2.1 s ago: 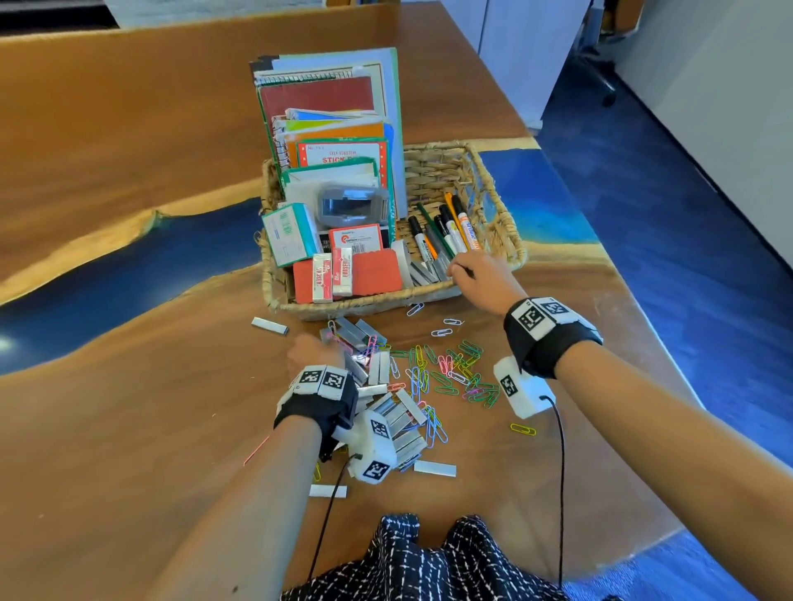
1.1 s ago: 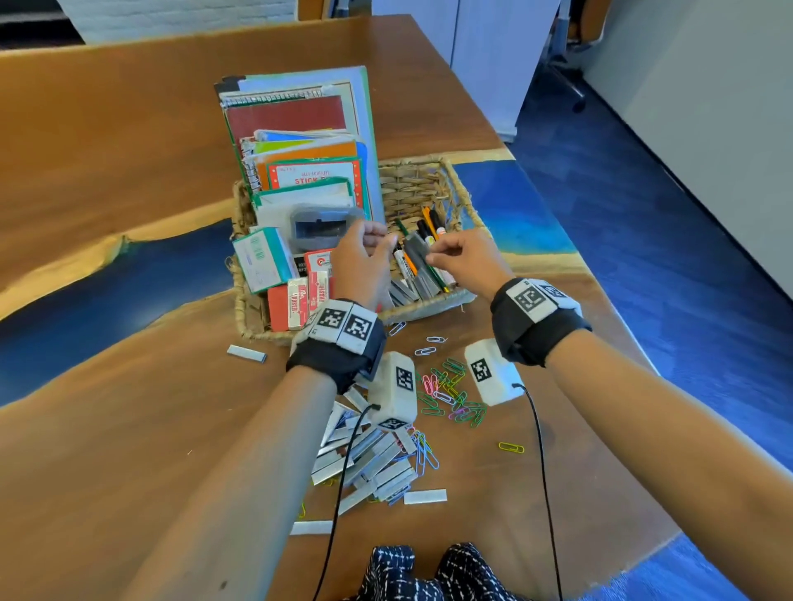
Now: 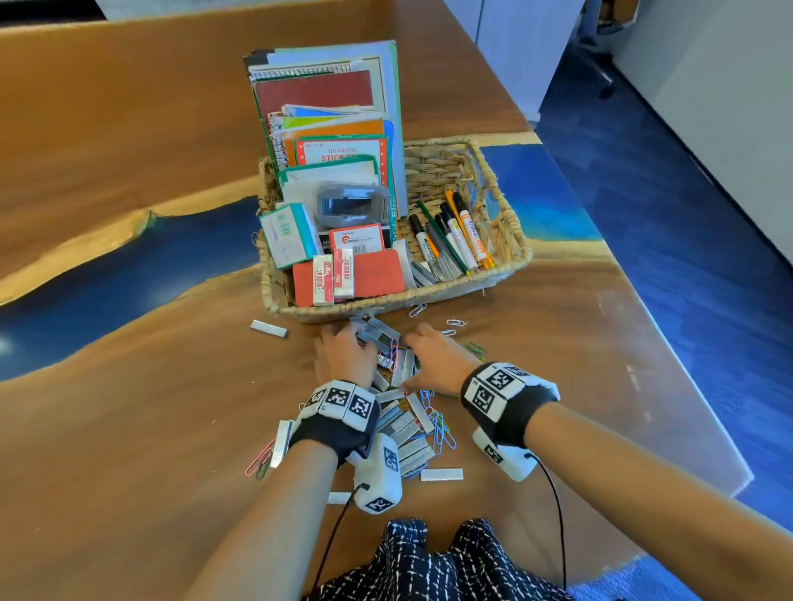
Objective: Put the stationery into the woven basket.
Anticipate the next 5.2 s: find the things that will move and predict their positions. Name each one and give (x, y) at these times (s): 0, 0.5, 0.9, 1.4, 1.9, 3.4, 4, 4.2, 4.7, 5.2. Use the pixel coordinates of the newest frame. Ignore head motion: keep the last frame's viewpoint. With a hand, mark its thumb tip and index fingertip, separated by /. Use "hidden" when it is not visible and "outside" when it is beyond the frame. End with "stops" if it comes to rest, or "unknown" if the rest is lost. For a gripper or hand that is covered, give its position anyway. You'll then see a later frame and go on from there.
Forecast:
silver staple strip: (408, 366) (431, 359) (430, 373) (447, 353) (470, 211) (445, 235) hidden hidden hidden hidden
left hand: (365, 340)/(363, 328) (402, 362)/(401, 339) (410, 358)/(400, 346) (421, 327)/(419, 323) (427, 333)/(425, 335) (412, 247)/(414, 239) (432, 228)/(432, 238) (417, 240)/(414, 249) (416, 265)/(412, 265) (404, 230)/(420, 226)
right hand: (399, 389)/(406, 343) (421, 379)/(429, 343) (440, 363)/(432, 340) (447, 356)/(448, 350) (464, 226)/(465, 194) (452, 248)/(451, 244) (436, 280)/(446, 269) (442, 273)/(449, 271) (458, 256)/(432, 245) (456, 263)/(443, 261)

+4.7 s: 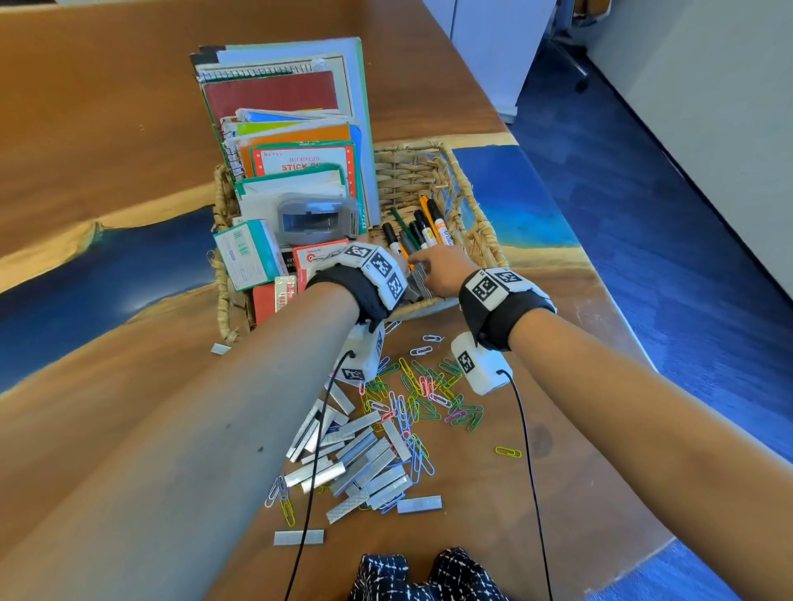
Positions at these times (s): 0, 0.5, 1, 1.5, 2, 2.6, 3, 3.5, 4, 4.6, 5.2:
left hand: (389, 281)/(385, 279) (373, 247)/(391, 241) (249, 246)/(236, 229) (233, 253)/(216, 251) (237, 254)/(223, 255) (235, 261)/(221, 260) (233, 267)/(220, 261) (236, 266)/(219, 258) (237, 265)/(223, 261) (234, 264)/(219, 259) (236, 269)/(216, 263)
right hand: (432, 270)/(406, 257) (430, 281)/(416, 279) (389, 430)/(398, 417) (426, 239)/(427, 249) (408, 278)/(409, 270) (375, 412)/(360, 407) (375, 379)/(372, 371) (423, 288)/(431, 281) (386, 300)/(404, 315) (340, 395)/(359, 398) (425, 261)/(428, 265)

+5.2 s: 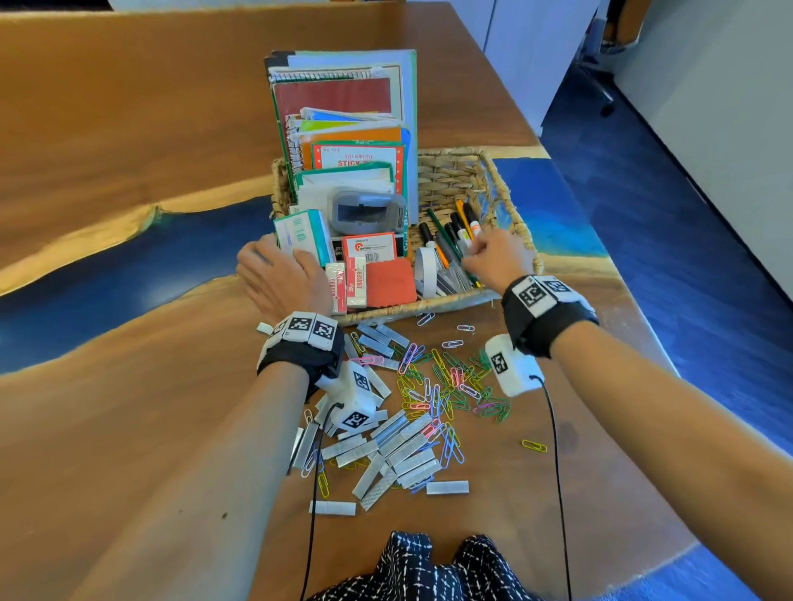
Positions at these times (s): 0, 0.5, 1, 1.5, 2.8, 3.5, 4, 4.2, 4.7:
white tape roll: (426, 271) (426, 271) (426, 271) (426, 271) (426, 271) (426, 271) (422, 265) (420, 262) (416, 255)
silver staple strip: hidden hidden hidden hidden hidden (487, 250) (488, 244) (475, 269) hidden
left hand: (293, 251)/(274, 245) (275, 266)/(257, 264) (324, 315)/(331, 319) (404, 344)/(408, 322) (438, 344)/(441, 326) (467, 284)/(471, 292) (464, 238)/(462, 257) (466, 265)/(455, 284) (444, 270)/(439, 270)
right hand: (464, 257)/(467, 261) (470, 260)/(464, 272) (412, 329)/(408, 330) (431, 361)/(413, 345) (461, 272)/(448, 258) (490, 239)/(484, 249) (494, 226)/(490, 230) (477, 262)/(468, 263) (466, 281)/(458, 264)

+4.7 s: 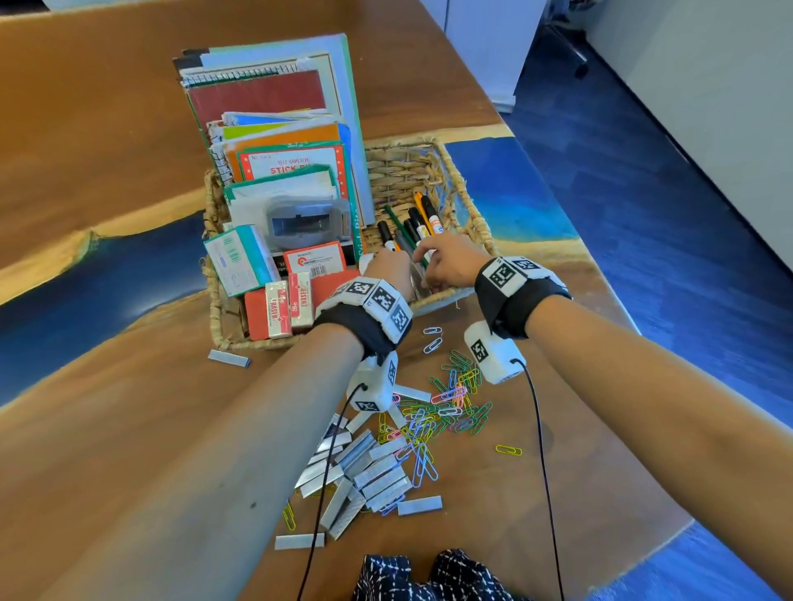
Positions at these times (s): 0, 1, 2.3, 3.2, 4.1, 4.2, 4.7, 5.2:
silver staple strip: hidden hidden hidden (370, 362) (428, 250) (438, 256) hidden hidden
silver staple strip: (413, 393) (413, 393) (413, 393) (413, 393) (413, 393) (413, 393) (413, 393) (398, 428)
left hand: (399, 276)/(396, 274) (360, 243)/(373, 250) (367, 297)/(360, 284) (334, 268)/(325, 263) (333, 285)/(324, 281) (337, 279)/(327, 276) (336, 272)/(326, 264) (332, 275)/(322, 270)
right hand: (424, 284)/(415, 267) (410, 286)/(405, 290) (399, 281)/(394, 271) (363, 371)/(376, 347) (430, 250)/(434, 254) (439, 242)/(441, 244) (449, 251)/(446, 261) (396, 397)/(415, 403)

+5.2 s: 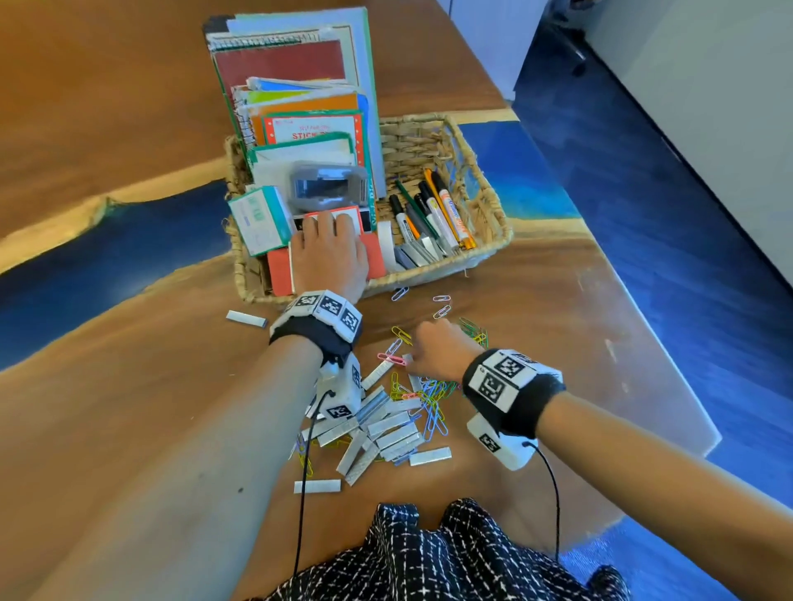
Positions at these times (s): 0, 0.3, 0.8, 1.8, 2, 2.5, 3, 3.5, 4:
silver staple strip: (245, 318) (245, 318) (245, 318) (245, 318) (251, 320) (265, 323) (327, 347) (442, 286) (455, 233)
silver staple strip: (414, 378) (408, 366) (413, 229) hidden hidden hidden hidden hidden hidden
left hand: (352, 236)/(340, 232) (351, 235)/(341, 232) (348, 242)/(340, 241) (326, 201)/(329, 206) (206, 214)/(208, 199) (265, 321)/(259, 309) (311, 355)/(308, 339) (434, 285)/(432, 279) (422, 244)/(430, 251)
right hand: (409, 355)/(428, 360) (403, 371)/(426, 373) (420, 247)/(421, 233) (417, 252)/(422, 251) (378, 276)/(379, 264) (333, 289)/(337, 263) (392, 301)/(382, 275) (445, 288)/(439, 288) (473, 230)/(464, 226)

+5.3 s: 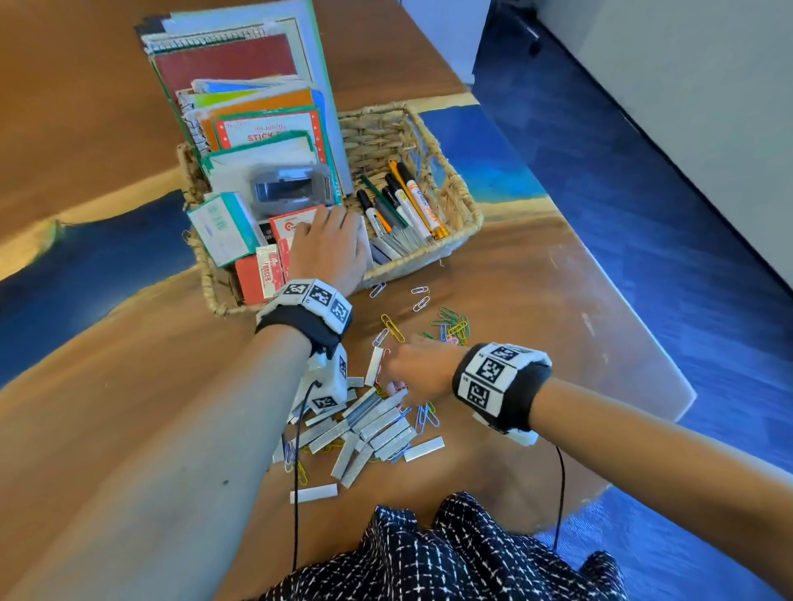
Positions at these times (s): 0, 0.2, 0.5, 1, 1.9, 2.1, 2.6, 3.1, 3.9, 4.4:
silver staple strip: (389, 401) (389, 401) (387, 273) hidden hidden hidden hidden hidden hidden hidden
silver staple strip: (374, 366) (374, 366) (374, 366) (374, 366) (382, 366) (388, 369) (393, 379) (415, 218) hidden hidden
right hand: (399, 398)/(390, 392) (401, 392)/(393, 390) (400, 279)/(397, 272) (402, 240)/(414, 234) (393, 362)/(384, 355) (405, 356)/(399, 361) (403, 376)/(395, 367) (421, 222)/(426, 220) (393, 306)/(397, 314) (374, 380)/(363, 382)

